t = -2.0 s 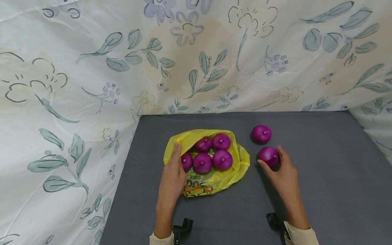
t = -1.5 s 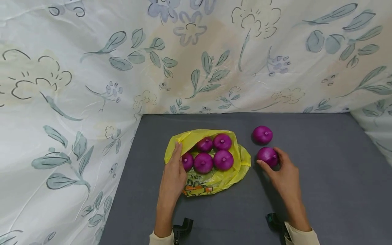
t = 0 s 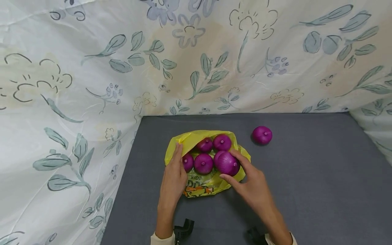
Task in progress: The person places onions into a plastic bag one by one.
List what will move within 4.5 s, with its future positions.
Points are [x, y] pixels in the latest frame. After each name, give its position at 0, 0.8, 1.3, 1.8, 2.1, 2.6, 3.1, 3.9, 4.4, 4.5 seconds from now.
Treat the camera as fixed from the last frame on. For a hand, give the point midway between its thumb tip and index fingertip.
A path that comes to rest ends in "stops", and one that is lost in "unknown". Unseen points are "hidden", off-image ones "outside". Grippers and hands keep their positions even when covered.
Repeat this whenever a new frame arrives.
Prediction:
purple onion: [228, 164] [204, 171] [194, 176] [190, 180] stops
right hand: [228, 164] [201, 172] [192, 178] [186, 179] [185, 180] [185, 182] [190, 178] [225, 151] [258, 136] [261, 134]

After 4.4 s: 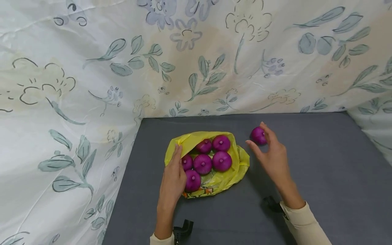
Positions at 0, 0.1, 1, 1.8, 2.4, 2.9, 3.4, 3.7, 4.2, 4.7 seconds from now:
purple onion: [259, 136] [259, 136] [259, 136] [260, 135] [260, 135] [259, 133] [257, 132] [256, 131] [241, 141] [228, 156]
right hand: [256, 135] [259, 133] [267, 129] [262, 132] [261, 134] [260, 133] [258, 131] [257, 131] [243, 143] [231, 158]

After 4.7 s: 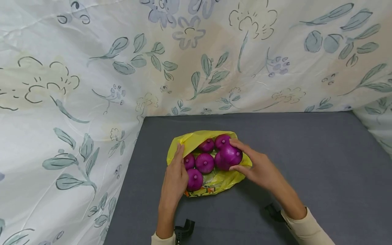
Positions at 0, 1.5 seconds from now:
purple onion: [231, 155] [216, 178]
right hand: [233, 157] [217, 181]

